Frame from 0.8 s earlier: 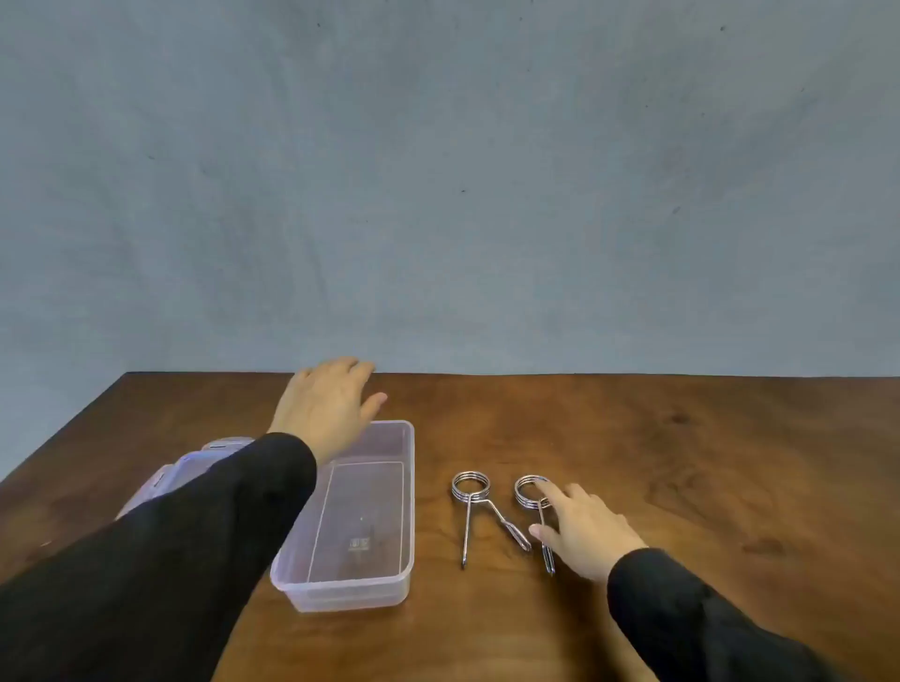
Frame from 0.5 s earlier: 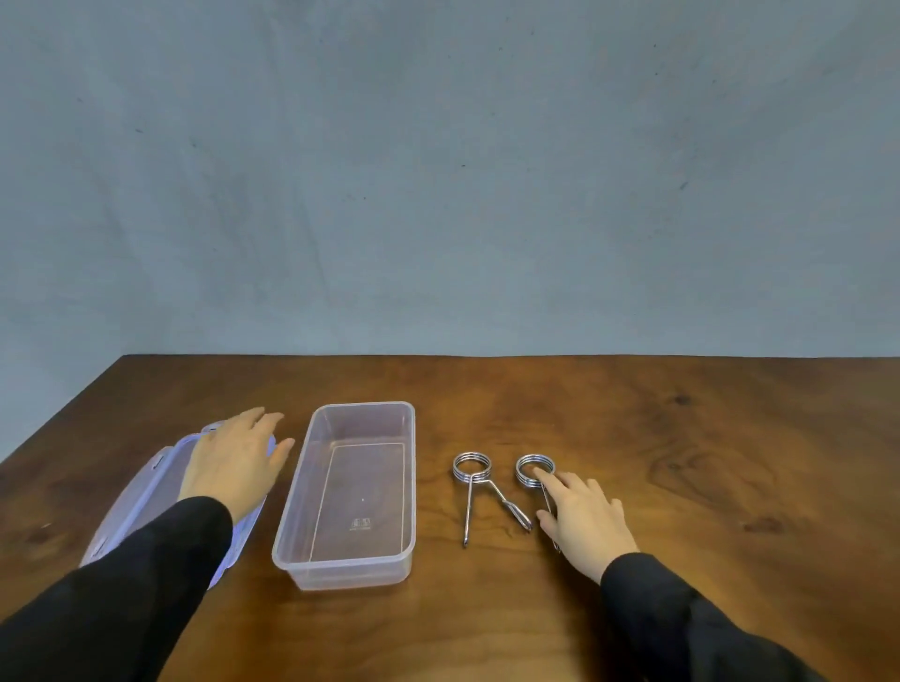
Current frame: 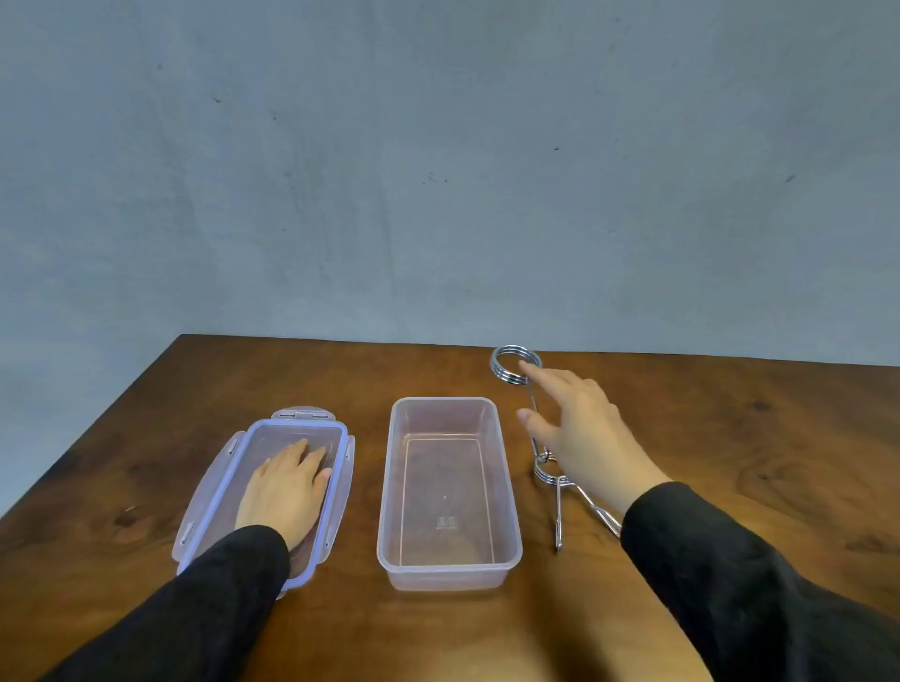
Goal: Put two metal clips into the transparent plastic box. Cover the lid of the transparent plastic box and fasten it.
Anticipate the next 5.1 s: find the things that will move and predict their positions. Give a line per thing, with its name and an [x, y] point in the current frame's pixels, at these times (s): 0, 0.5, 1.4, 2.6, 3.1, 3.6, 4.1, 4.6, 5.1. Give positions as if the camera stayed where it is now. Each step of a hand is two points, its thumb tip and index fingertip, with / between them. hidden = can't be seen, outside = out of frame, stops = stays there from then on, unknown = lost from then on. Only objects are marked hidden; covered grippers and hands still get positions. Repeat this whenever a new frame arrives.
metal spring clip: [530, 385] [432, 461] [439, 466] stops
metal spring clip: [565, 488] [565, 488] [565, 488] [426, 449] [426, 451] [424, 449] [434, 451] stops
clear plastic lid with blue rim: [267, 499] [267, 499] [267, 499] [267, 499] [267, 499] [267, 499] [262, 491] [292, 424] [441, 448]
left hand: [324, 465]/[321, 446] [319, 465]/[318, 442] [320, 468]/[318, 445] [321, 464]/[319, 443] [323, 465]/[320, 443] [322, 465]/[319, 443] [364, 483]/[341, 466] [305, 362]/[295, 380] [374, 402]/[363, 439]
right hand: [523, 406]/[525, 360] [417, 471]/[415, 434] [539, 495]/[576, 451] [424, 457]/[416, 426] [421, 468]/[416, 436] [410, 469]/[420, 425] [496, 445]/[512, 424] [516, 427]/[523, 409] [523, 420]/[526, 465]

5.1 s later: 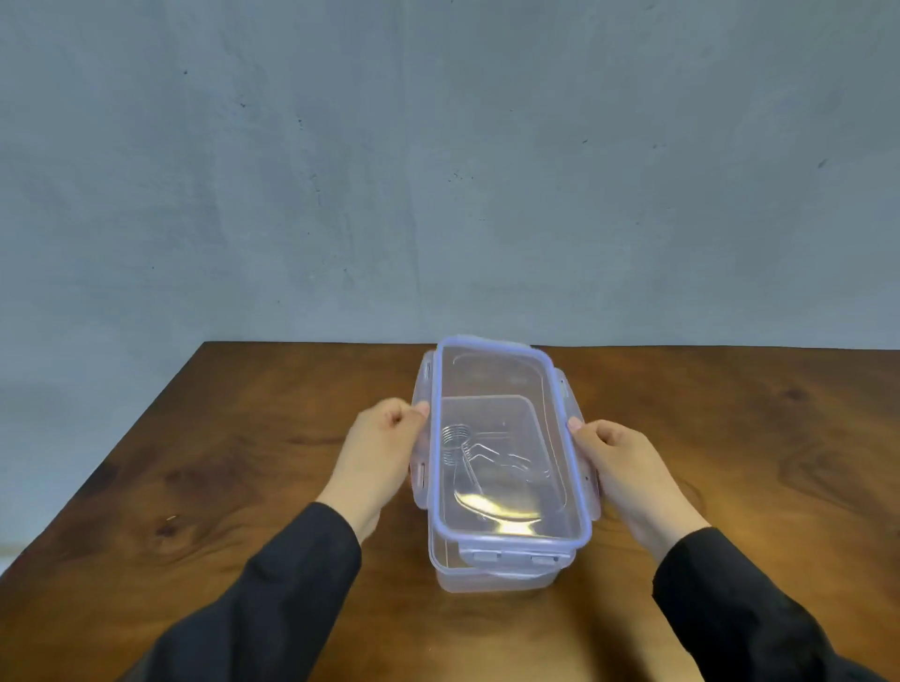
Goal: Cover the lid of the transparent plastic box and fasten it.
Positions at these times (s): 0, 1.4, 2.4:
clear plastic lid with blue rim: [502, 447] [493, 481] [494, 484]
left hand: [421, 403]/[413, 441] [439, 474]/[434, 443] [513, 586]/[495, 509]
right hand: [572, 417]/[576, 461] [544, 481]/[528, 452] [467, 402]/[472, 390]

